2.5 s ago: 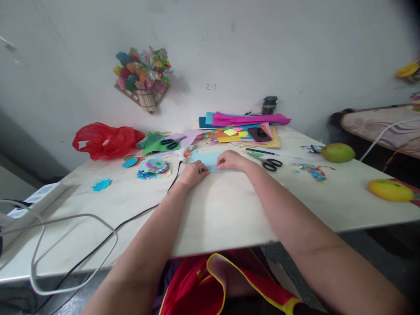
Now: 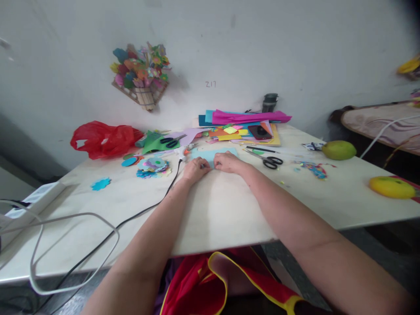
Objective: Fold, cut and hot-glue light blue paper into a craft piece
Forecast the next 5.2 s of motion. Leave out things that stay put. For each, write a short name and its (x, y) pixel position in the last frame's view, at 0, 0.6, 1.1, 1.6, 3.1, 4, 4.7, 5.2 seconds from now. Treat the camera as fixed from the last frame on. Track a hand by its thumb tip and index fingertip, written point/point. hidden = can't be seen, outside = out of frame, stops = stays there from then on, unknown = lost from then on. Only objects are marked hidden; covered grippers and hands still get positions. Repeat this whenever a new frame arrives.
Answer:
left hand: (209, 169)/(209, 168) (209, 168)/(208, 168) (210, 168)/(207, 168) (209, 168)/(208, 162) (216, 165)/(218, 164) (219, 167)/(217, 168) (223, 166)/(219, 164) (226, 166)/(219, 164)
right hand: (217, 167)/(216, 169) (216, 167)/(216, 168) (216, 167)/(217, 168) (216, 168)/(220, 160) (226, 165)/(225, 165) (225, 168)/(227, 168) (228, 169)/(229, 169) (232, 168)/(232, 168)

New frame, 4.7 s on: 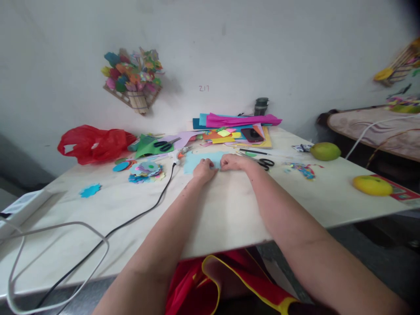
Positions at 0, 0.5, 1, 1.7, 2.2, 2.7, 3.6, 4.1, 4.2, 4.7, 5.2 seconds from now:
left hand: (217, 169)/(213, 167) (220, 169)/(213, 167) (222, 169)/(213, 167) (225, 169)/(212, 163) (226, 168)/(212, 162) (224, 169)/(212, 162) (214, 169)/(212, 165) (209, 170)/(212, 164) (209, 170)/(210, 163) (206, 168)/(202, 161) (223, 172)/(225, 167)
right hand: (222, 172)/(223, 171) (226, 170)/(226, 171) (230, 170)/(230, 169) (232, 170)/(232, 169) (232, 168)/(233, 168) (232, 169)/(235, 159) (219, 169)/(221, 155) (229, 169)/(230, 156) stops

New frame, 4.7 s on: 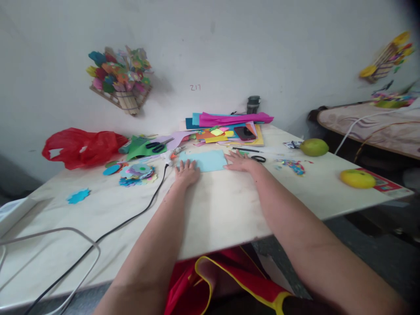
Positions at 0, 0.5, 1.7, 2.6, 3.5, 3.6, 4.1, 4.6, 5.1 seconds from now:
left hand: (199, 168)/(195, 161) (216, 171)/(218, 166) (211, 168)/(214, 169) (212, 169)/(213, 169) (211, 167)/(209, 170) (212, 167)/(209, 169) (211, 167)/(209, 169) (211, 168)/(208, 159) (209, 168)/(212, 157)
right hand: (224, 167)/(224, 154) (223, 167)/(224, 155) (223, 166)/(222, 166) (221, 167)/(220, 168) unknown

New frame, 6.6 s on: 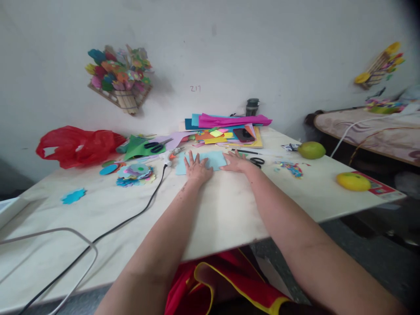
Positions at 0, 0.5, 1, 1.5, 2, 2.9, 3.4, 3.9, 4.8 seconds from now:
left hand: (212, 168)/(207, 159) (216, 168)/(207, 160) (216, 168)/(213, 165) (216, 168)/(211, 170) (215, 167)/(211, 170) (213, 167)/(210, 170) (212, 166)/(210, 170) (200, 165)/(200, 166) (198, 173)/(196, 173)

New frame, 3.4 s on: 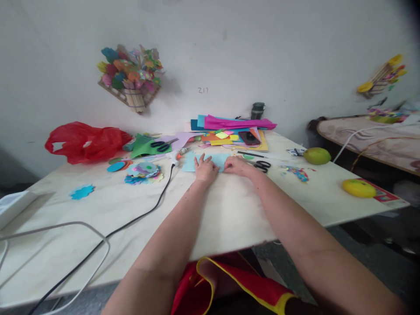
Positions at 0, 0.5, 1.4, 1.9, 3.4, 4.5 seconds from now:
left hand: (219, 168)/(216, 171) (208, 166)/(207, 166) (205, 173)/(204, 173) (204, 172)/(201, 173) (203, 171)/(201, 166) (224, 179)/(213, 171)
right hand: (225, 170)/(225, 171) (231, 171)/(232, 172) (219, 172)/(218, 172) (217, 172)/(218, 172) (215, 171)/(214, 162) (214, 171)/(214, 158)

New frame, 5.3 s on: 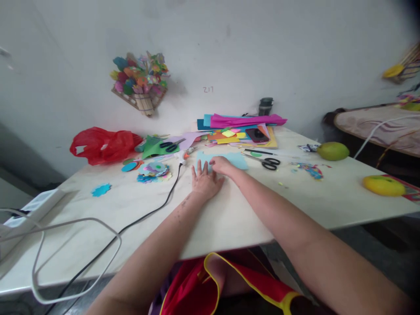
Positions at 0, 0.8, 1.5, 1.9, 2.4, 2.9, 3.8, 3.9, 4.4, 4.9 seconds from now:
left hand: (223, 178)/(217, 171) (198, 173)/(198, 169) (200, 173)/(198, 171) (201, 173)/(199, 172) (201, 173)/(199, 173) (200, 173)/(198, 174) (200, 172)/(198, 174) (199, 173)/(197, 174) (192, 171)/(191, 168) (213, 179)/(209, 174)
right hand: (214, 166)/(209, 163) (207, 172)/(208, 171) (207, 172)/(208, 172) (206, 172)/(207, 172) (206, 172)/(206, 172) (205, 173)/(205, 172) (204, 173)/(207, 173) (204, 173)/(207, 172) (206, 172)/(206, 171) (207, 172)/(206, 171)

